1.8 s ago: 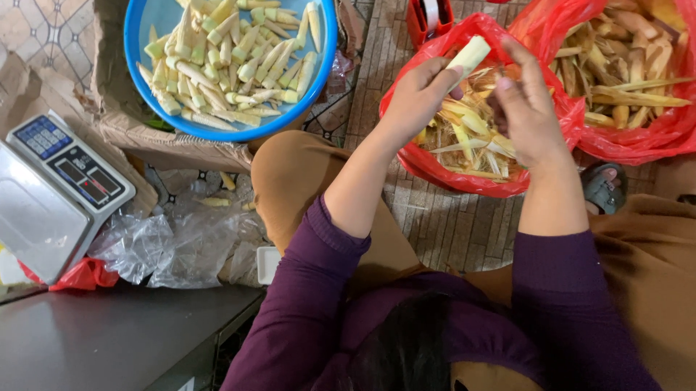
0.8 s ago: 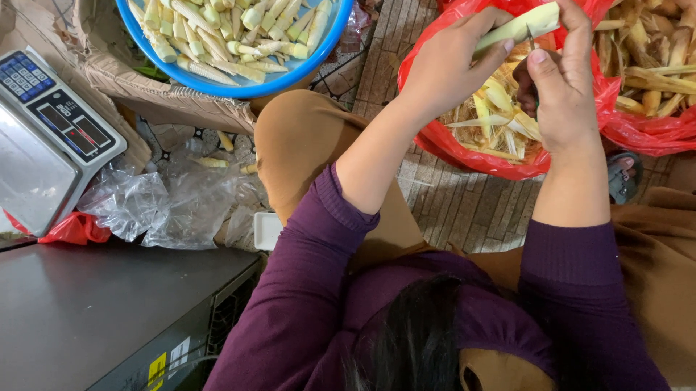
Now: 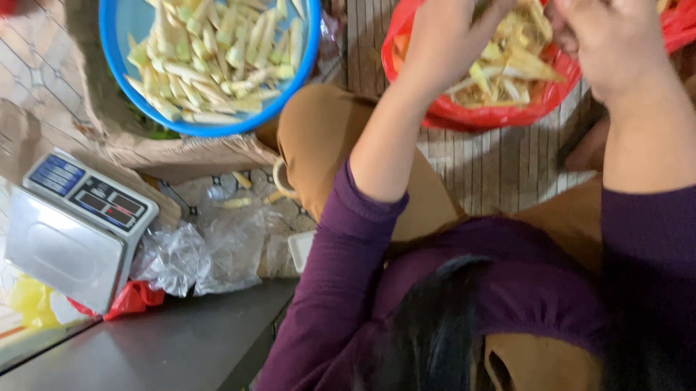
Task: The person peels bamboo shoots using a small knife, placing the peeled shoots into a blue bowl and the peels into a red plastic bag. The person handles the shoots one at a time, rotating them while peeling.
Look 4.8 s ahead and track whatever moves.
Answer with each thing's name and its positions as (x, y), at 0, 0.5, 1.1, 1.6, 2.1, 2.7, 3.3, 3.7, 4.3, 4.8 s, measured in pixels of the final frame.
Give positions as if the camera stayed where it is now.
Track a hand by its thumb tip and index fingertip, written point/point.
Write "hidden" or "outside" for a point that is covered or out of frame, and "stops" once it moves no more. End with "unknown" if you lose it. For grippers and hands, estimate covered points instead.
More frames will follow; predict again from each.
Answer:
green and clear utility knife: hidden hidden outside outside outside outside (554, 51) (551, 48) (557, 49) (531, 77)
right hand: outside/(565, 6) (555, 15)/outside outside outside outside outside outside outside outside (509, 31)/(492, 10)

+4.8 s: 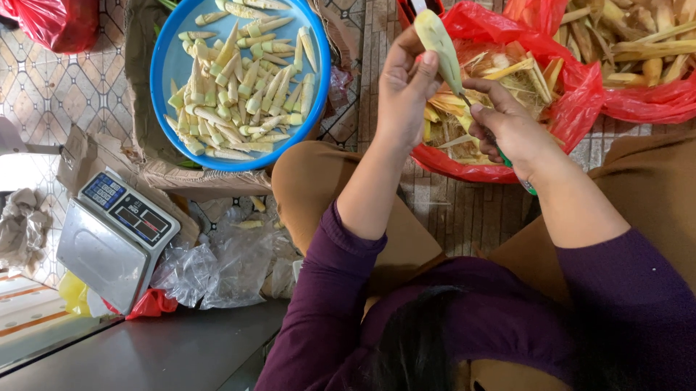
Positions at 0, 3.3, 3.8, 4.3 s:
green and clear utility knife: (498, 150) (531, 114) (532, 120) (511, 101)
short pale shoot: (439, 50) (473, 92) (473, 88) hidden
left hand: (432, 54)/(428, 29) (455, 73)/(453, 68) (447, 68)/(447, 61) unknown
right hand: (476, 108)/(463, 87) (499, 73)/(515, 58) (508, 64)/(504, 71) (476, 99)/(479, 102)

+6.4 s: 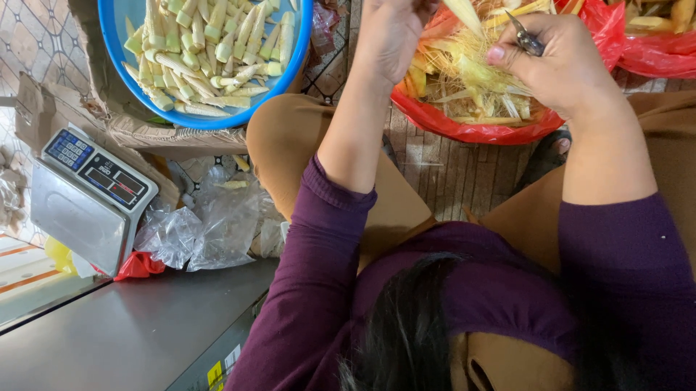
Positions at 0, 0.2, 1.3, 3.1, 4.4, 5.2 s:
green and clear utility knife: (527, 41) (533, 38) (507, 88) hidden hidden (611, 14)
short pale shoot: hidden (465, 13) (486, 44) hidden hidden hidden
right hand: (489, 53)/(498, 52) (498, 51)/(503, 3) (519, 7)/(460, 44) outside outside (560, 23)/(570, 18)

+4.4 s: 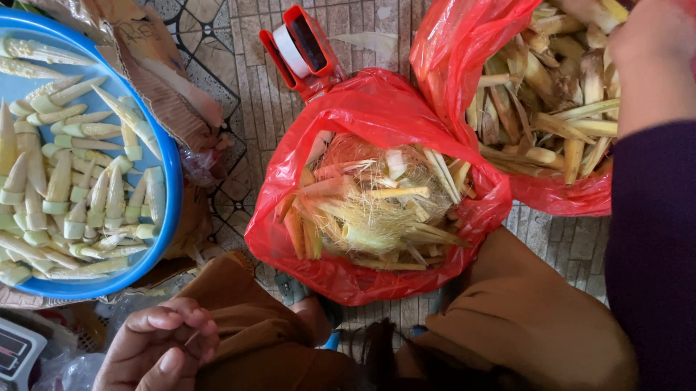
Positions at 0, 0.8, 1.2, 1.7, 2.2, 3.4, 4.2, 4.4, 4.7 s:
green and clear utility knife: hidden (454, 381) (485, 374) (420, 366) (353, 363) hidden (401, 314) (369, 325) (358, 327)
long yellow-green shoot: (600, 11) (297, 338) (402, 293) (343, 301) (320, 344) (351, 294) (321, 306) (325, 296) (325, 295)
left hand: (174, 357)/(175, 322) outside/(295, 325) (279, 270)/(287, 234) (306, 304)/(336, 242) (327, 364)/(314, 333) (367, 294)/(341, 275) (332, 353)/(331, 302) (301, 267)/(323, 266) (306, 245)/(317, 240)
right hand: (609, 35)/(640, 21) (403, 362)/(413, 358) (449, 346)/(453, 316) (383, 343)/(383, 311) (353, 377)/(349, 324) (371, 307)/(393, 288) (372, 283)/(389, 246) (334, 315)/(331, 304) (322, 322)/(333, 312)

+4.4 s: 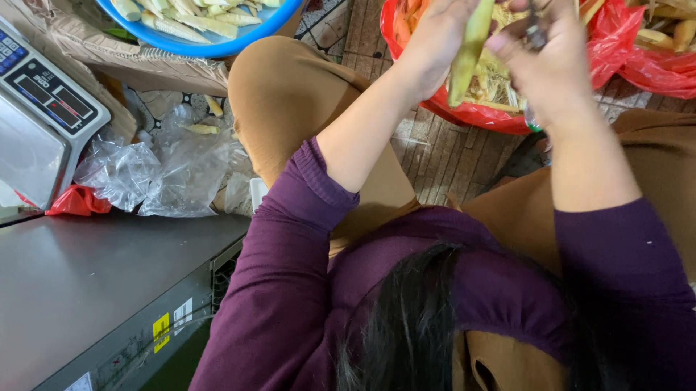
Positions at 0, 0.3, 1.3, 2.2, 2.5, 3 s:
green and clear utility knife: (535, 41) (519, 49) (565, 81) (577, 80) (583, 69) (584, 67)
long yellow-green shoot: (472, 46) (475, 42) (556, 51) (541, 27) (534, 41) (503, 42)
left hand: outside/(490, 2) outside outside (561, 43)/(558, 14) (550, 26)/(559, 10) outside/(529, 5)
right hand: (490, 45)/(513, 6) (473, 56)/(506, 22) (564, 30)/(574, 27) outside/(601, 11) outside/(613, 12) outside/(630, 3)

